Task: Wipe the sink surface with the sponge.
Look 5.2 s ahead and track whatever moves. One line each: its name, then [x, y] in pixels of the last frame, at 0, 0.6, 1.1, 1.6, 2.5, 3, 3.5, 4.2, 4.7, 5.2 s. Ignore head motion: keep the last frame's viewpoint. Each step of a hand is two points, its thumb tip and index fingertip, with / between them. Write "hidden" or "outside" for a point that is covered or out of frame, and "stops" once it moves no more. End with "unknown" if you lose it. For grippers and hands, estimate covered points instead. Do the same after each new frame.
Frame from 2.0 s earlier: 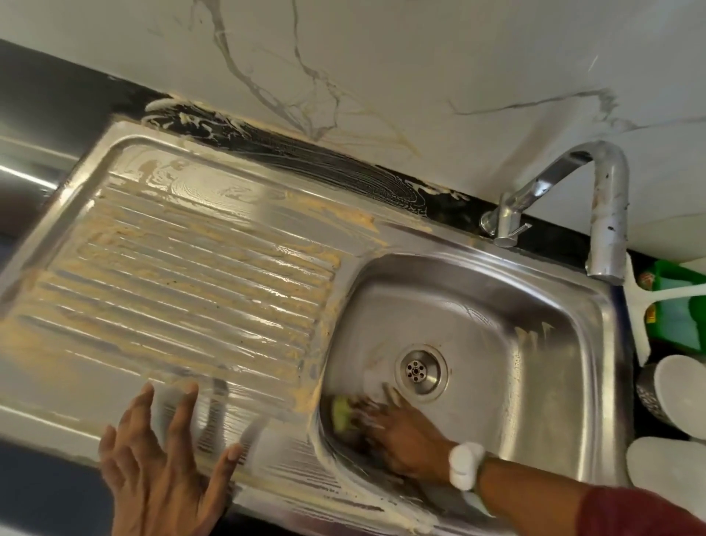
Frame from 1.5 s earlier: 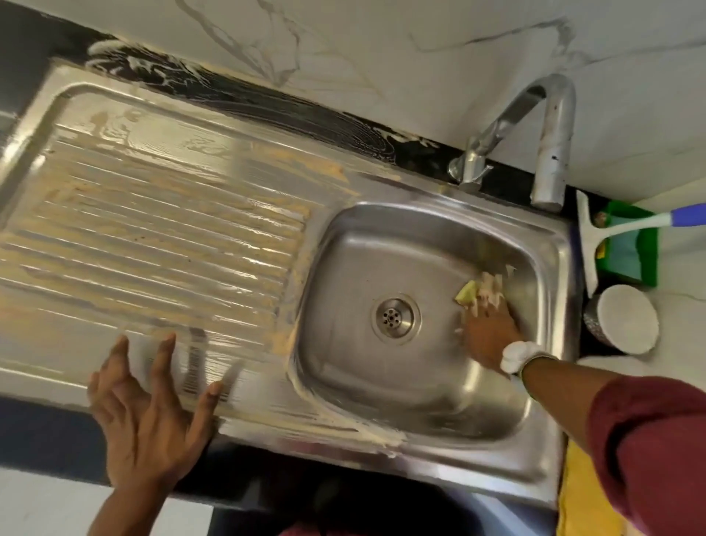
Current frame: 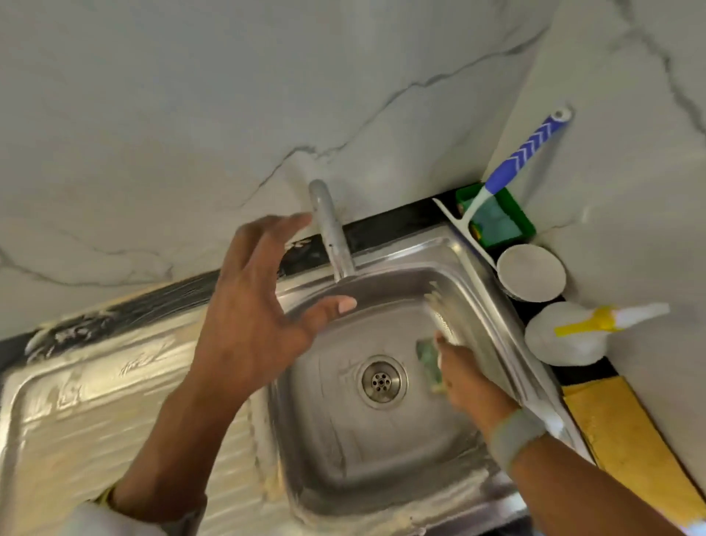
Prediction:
yellow-green sponge: [429, 362] hidden hidden [340, 202] [310, 182] [342, 253] [413, 257] [359, 243] [355, 257] [356, 266]
left hand: [353, 302]/[307, 218] [358, 270]/[309, 178] [365, 264]/[297, 166] [344, 270]/[240, 185] [328, 304]/[263, 248] [355, 265]/[347, 256] [368, 267]/[361, 256] [363, 277]/[362, 263] stops
right hand: [428, 334]/[428, 358] [247, 339]/[282, 349] [399, 252]/[399, 273] [340, 157]/[305, 190] [312, 182]/[296, 198] [351, 249]/[344, 251] [409, 272]/[425, 253] [363, 254]/[365, 229] [351, 264]/[361, 229] [348, 296]/[354, 233]

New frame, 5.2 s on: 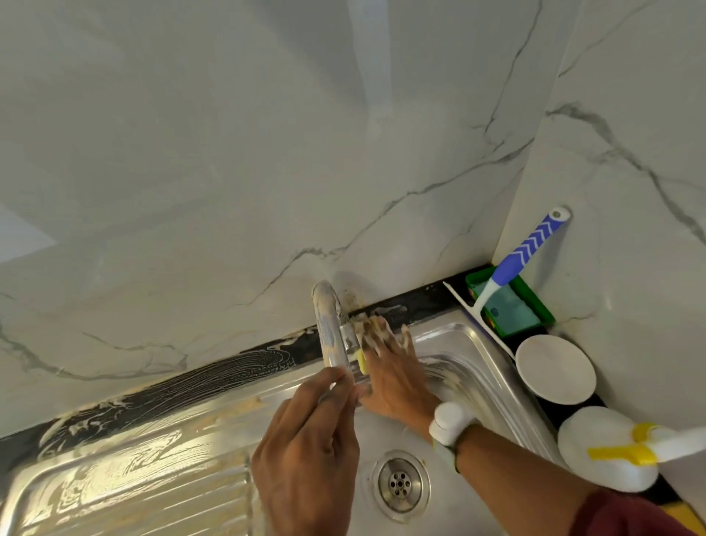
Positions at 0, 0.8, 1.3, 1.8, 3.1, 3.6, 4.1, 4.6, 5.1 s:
yellow-green sponge: [362, 356] [313, 349] [304, 327] [255, 265] [394, 370] [395, 307] [380, 384] [439, 345] [433, 343]
left hand: [357, 392]/[356, 381] [100, 246]/[7, 158] [96, 239]/outside [99, 233]/outside [116, 266]/[95, 216] [327, 410]/[332, 381] [345, 402]/[344, 381] [342, 400]/[345, 378] [343, 391]/[357, 386]
right hand: [354, 388]/[359, 321] [311, 372]/[322, 336] [282, 331]/[297, 327] [206, 273]/[277, 267] [387, 357]/[395, 363] [385, 357]/[400, 317] [403, 417]/[392, 382] [450, 391]/[447, 371] [452, 381]/[447, 352]

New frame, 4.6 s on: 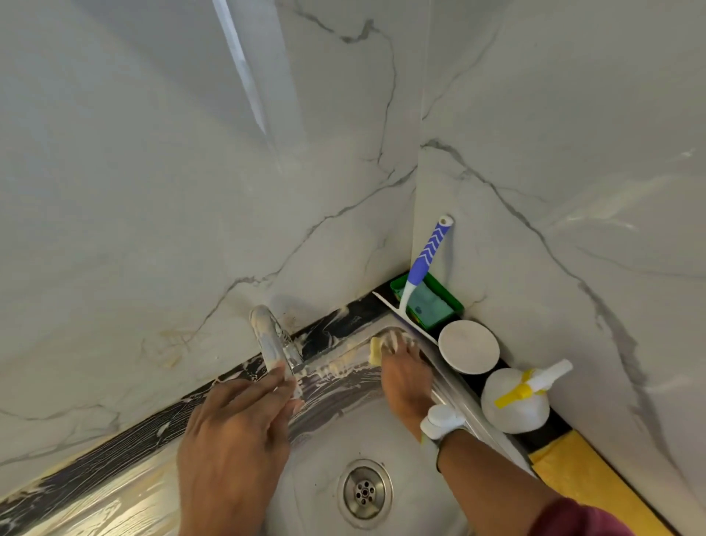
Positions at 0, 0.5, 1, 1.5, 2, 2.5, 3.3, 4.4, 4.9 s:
yellow-green sponge: [378, 350] [373, 349] [407, 410] outside outside outside outside [224, 510] outside
left hand: [289, 405]/[291, 387] [291, 400]/[303, 391] [271, 450]/[252, 400] outside outside outside outside outside unknown
right hand: [394, 390]/[389, 372] [394, 380]/[387, 355] [437, 422]/[422, 417] outside outside outside outside outside/[211, 515] unknown

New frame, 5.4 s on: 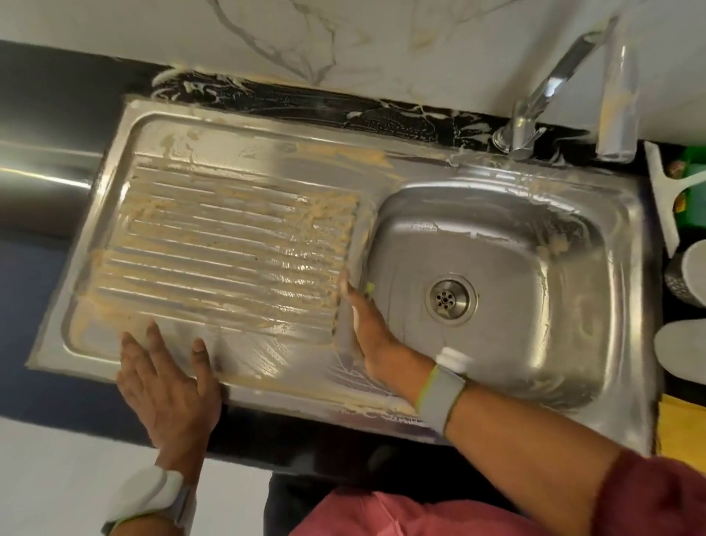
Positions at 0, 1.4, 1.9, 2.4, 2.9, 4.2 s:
yellow-green sponge: [368, 290] [518, 342] [387, 325] [300, 189] [346, 187] [532, 313]
left hand: [196, 347]/[149, 326] [198, 342]/[149, 323] [199, 344]/[153, 323] [202, 342]/[158, 323] [198, 340]/[155, 323] [212, 345]/[179, 344]
right hand: [330, 289]/[343, 293] [461, 356]/[490, 345] [397, 323]/[401, 302] [301, 222]/[308, 192] [348, 235]/[358, 200] [528, 319]/[517, 314]

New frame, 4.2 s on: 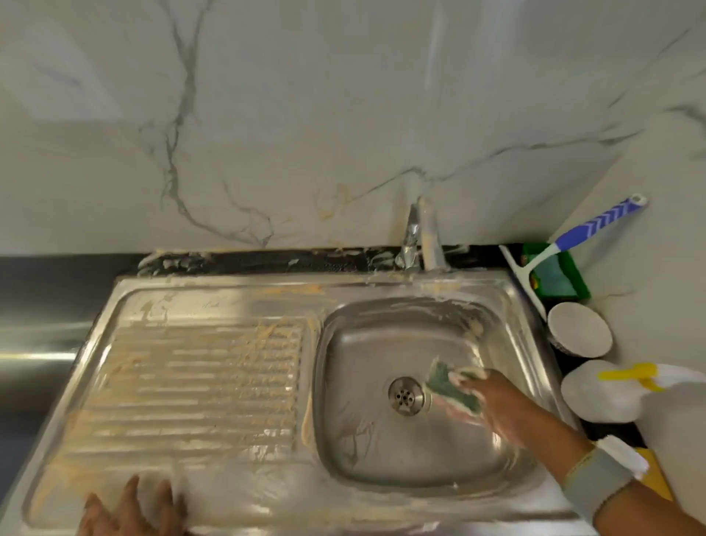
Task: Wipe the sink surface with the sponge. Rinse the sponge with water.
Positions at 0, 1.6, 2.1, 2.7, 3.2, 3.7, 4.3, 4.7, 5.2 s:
yellow-green sponge: [453, 387] [405, 330] [412, 322] [401, 335] [409, 339] [410, 332] [411, 323] [406, 332] [403, 336]
chrome faucet handle: [400, 261] [391, 262] [386, 263] [385, 268] [384, 272] [387, 272] stops
left hand: [175, 478]/[143, 490] [407, 255]/[402, 251] [418, 249]/[407, 252] [406, 258]/[406, 252] [406, 263]/[405, 255] [410, 260]/[405, 254] [414, 258]/[408, 249] [411, 257]/[406, 250] [404, 258]/[405, 253]
right hand: [449, 392]/[444, 391] [406, 331]/[402, 311] [405, 312]/[401, 313] [406, 311]/[397, 316] [403, 322]/[389, 319] [408, 315]/[404, 325] [404, 325]/[398, 327] [403, 314]/[395, 325] [399, 328]/[396, 321]

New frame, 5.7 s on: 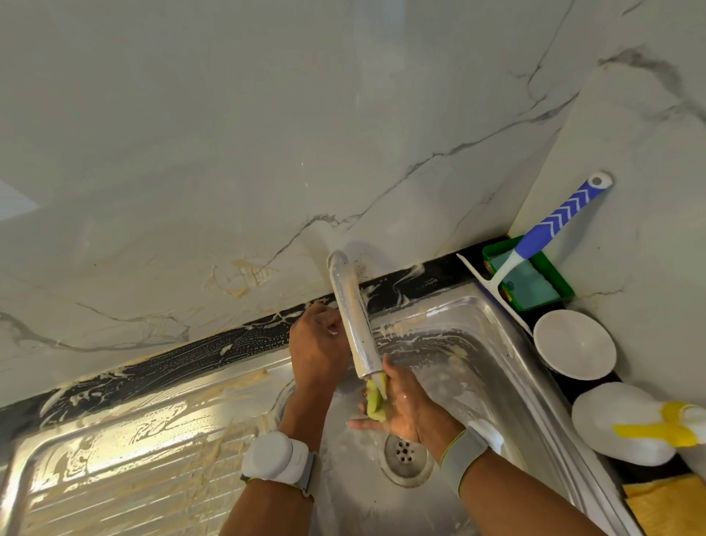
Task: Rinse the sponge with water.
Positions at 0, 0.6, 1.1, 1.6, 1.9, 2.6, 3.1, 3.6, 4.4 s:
yellow-green sponge: [376, 399] [372, 409] [393, 395] [391, 397] [379, 413] hidden hidden [379, 403] [382, 400]
left hand: [347, 323]/[344, 313] [353, 321]/[346, 317] [354, 326]/[345, 316] [357, 320]/[345, 314] [365, 318]/[350, 315] [356, 323]/[340, 309] [355, 324]/[339, 308] [353, 327]/[340, 312] [361, 325]/[361, 326]
right hand: [377, 362]/[363, 383] [377, 371]/[363, 389] [393, 365]/[385, 378] [408, 362]/[379, 379] [398, 382]/[370, 390] [389, 374]/[386, 381] [377, 398]/[366, 395] [382, 397]/[372, 395] [383, 373]/[369, 377]

